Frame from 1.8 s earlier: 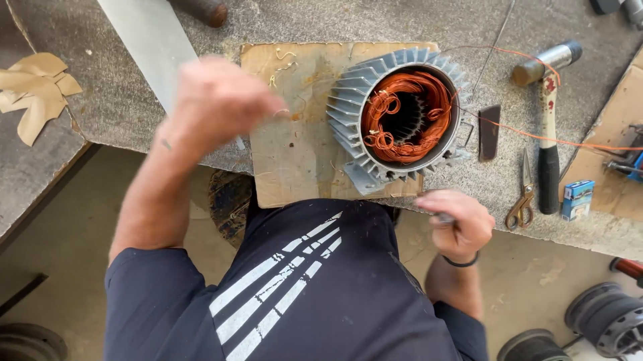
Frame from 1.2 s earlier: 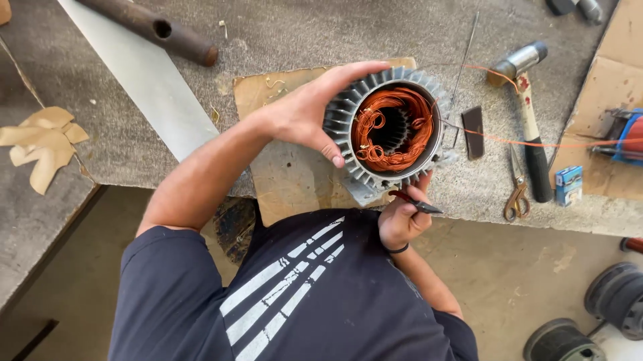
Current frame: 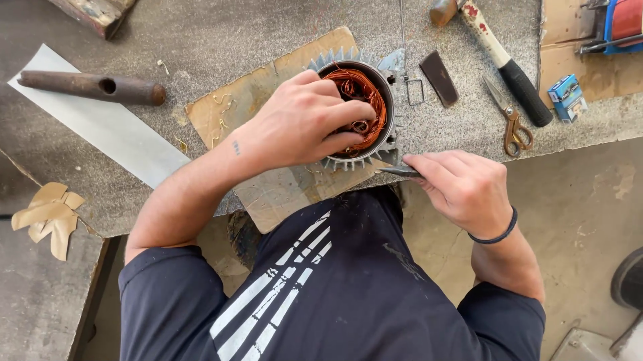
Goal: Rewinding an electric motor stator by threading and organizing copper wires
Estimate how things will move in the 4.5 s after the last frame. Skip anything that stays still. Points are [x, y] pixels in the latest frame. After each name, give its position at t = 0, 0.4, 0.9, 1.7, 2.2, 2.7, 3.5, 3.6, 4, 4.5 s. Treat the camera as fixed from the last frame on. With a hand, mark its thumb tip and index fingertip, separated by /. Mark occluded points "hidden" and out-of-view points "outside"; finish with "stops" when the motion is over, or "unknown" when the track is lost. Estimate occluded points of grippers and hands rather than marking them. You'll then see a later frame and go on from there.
finned motor stator with copper windings: [350, 106] [351, 104] [345, 98] [341, 96] [341, 103] [345, 108] [348, 113] [347, 106] [349, 91] [356, 86]
needle-nose pliers: [405, 172] [388, 157] [383, 154] [373, 148] [373, 157] [372, 157] [380, 168] [374, 169] stops
left hand: [363, 135]/[367, 114] [346, 139]/[344, 141] [350, 132]/[338, 138] [342, 133]/[340, 140] [343, 134]/[332, 139] [339, 140]/[325, 146] [342, 143]/[326, 151] [347, 151]/[329, 149] [349, 138]/[332, 139] [351, 133]/[334, 135]
right hand: [418, 166]/[407, 159] [418, 153]/[405, 144] [419, 153]/[403, 145] [404, 142]/[384, 136] [380, 163]/[387, 155] [379, 166]/[388, 159] [379, 183]/[393, 177] [380, 183]/[392, 176] [382, 174]/[391, 167] [373, 173]/[381, 173]

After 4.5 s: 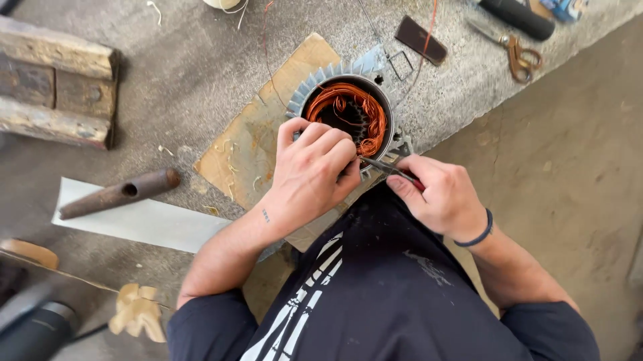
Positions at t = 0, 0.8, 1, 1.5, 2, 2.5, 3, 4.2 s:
finned motor stator with copper windings: [344, 116] [349, 120] [347, 129] [347, 129] [344, 132] [349, 133] [344, 128] [345, 128]
needle-nose pliers: [392, 170] [415, 162] [391, 206] [418, 182] [400, 160] [392, 168] [387, 175] [421, 183]
left hand: [357, 155]/[342, 163] [358, 165]/[347, 163] [377, 225]/[377, 195] [283, 201]/[302, 180] [354, 164]/[373, 149] [358, 156]/[365, 164] [348, 163]/[372, 141] [354, 171]/[378, 146]
right hand: [392, 176]/[399, 171] [399, 180]/[393, 181] [382, 211]/[376, 201] [410, 189]/[404, 172] [436, 135]/[432, 148] [430, 153]/[419, 148] [419, 169]/[409, 152] [438, 180]/[424, 161]

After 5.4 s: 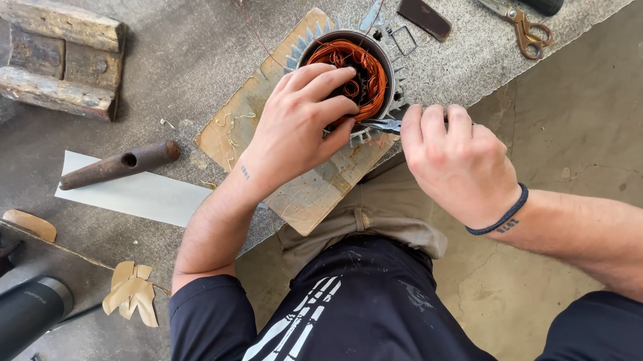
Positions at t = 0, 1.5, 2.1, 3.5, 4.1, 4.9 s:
finned motor stator with copper windings: [343, 79] [352, 86] [349, 95] [335, 94] [331, 81] [331, 81]
needle-nose pliers: [388, 125] [463, 178] [376, 211] [402, 93] [413, 90] [401, 100]
stained cardboard mat: [303, 128] [303, 128] [303, 128] [344, 151] [339, 150] [339, 150]
left hand: [352, 118]/[354, 112] [362, 116]/[356, 117] [373, 233]/[379, 219] [325, 154]/[289, 119] [369, 226]/[377, 209] [337, 227]/[341, 187]
right hand: [436, 121]/[425, 112] [454, 171]/[458, 144] [374, 218]/[367, 209] [394, 97]/[392, 58] [408, 94]/[407, 86] [396, 103]/[395, 95]

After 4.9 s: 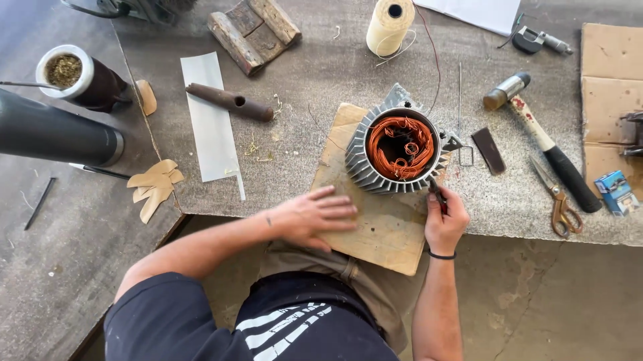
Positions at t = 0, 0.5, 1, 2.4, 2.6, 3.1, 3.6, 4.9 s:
needle-nose pliers: [438, 195] [454, 195] [439, 201] [415, 196] [414, 192] [413, 189] [412, 185] [400, 230]
left hand: [332, 249]/[355, 223] [367, 178]/[379, 172] [395, 174]/[406, 168] [382, 185]/[391, 173] [382, 186]/[391, 173] [382, 189]/[393, 173] [384, 193]/[392, 171] [348, 206]/[350, 207]
right hand: [434, 194]/[436, 188] [448, 198]/[448, 192] [436, 197]/[438, 191] [438, 211]/[427, 194] [437, 209]/[426, 192] [441, 210]/[428, 190] [439, 203]/[424, 177] [418, 236]/[409, 222]

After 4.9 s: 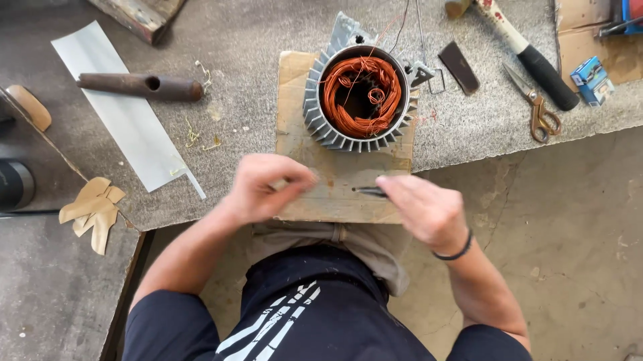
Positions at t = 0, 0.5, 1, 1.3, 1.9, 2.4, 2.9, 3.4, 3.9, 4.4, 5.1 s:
needle-nose pliers: [375, 191] [397, 139] [393, 134] [389, 133] [395, 156] [365, 207] [414, 166] [426, 130] [424, 129] [424, 131] [437, 122]
left hand: [312, 180]/[314, 181] [331, 160]/[332, 135] [366, 158]/[351, 116] [367, 154]/[351, 115] [365, 152]/[352, 115] [354, 213]/[357, 188] [218, 149]/[187, 130] [290, 209]/[284, 160] [287, 254]/[301, 240] [281, 225]/[286, 220] [234, 225]/[229, 226]
right hand: [395, 192]/[382, 179] [438, 134]/[415, 129] [431, 133]/[412, 120] [425, 128]/[408, 121] [408, 137]/[398, 136] [374, 209]/[365, 201] [411, 167]/[411, 159] [417, 129]/[426, 115] [417, 129]/[423, 116] [416, 129]/[423, 116] [431, 118]/[435, 110]

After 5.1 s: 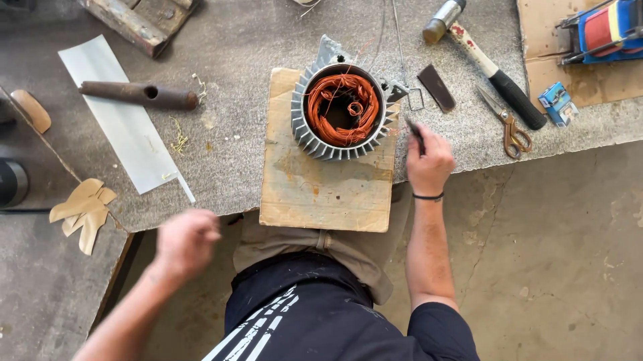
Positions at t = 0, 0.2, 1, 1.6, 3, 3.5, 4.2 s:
finned motor stator with copper windings: [341, 109] [341, 109] [340, 122] [324, 151] [329, 139] [330, 119] [335, 74]
needle-nose pliers: [416, 135] [426, 118] [415, 118] [410, 124] [379, 170] [382, 156] [409, 94]
left hand: [220, 228]/[216, 229] [146, 153]/[125, 135] [300, 78]/[315, 58] [247, 67]/[278, 101] [273, 110]/[288, 87] [274, 86]/[288, 75] [324, 45]/[322, 62]
right hand: [410, 132]/[414, 124] [422, 120]/[428, 110] [412, 123]/[422, 112] [406, 125]/[411, 112] [361, 182]/[379, 144] [369, 167]/[382, 138] [408, 108]/[412, 107]

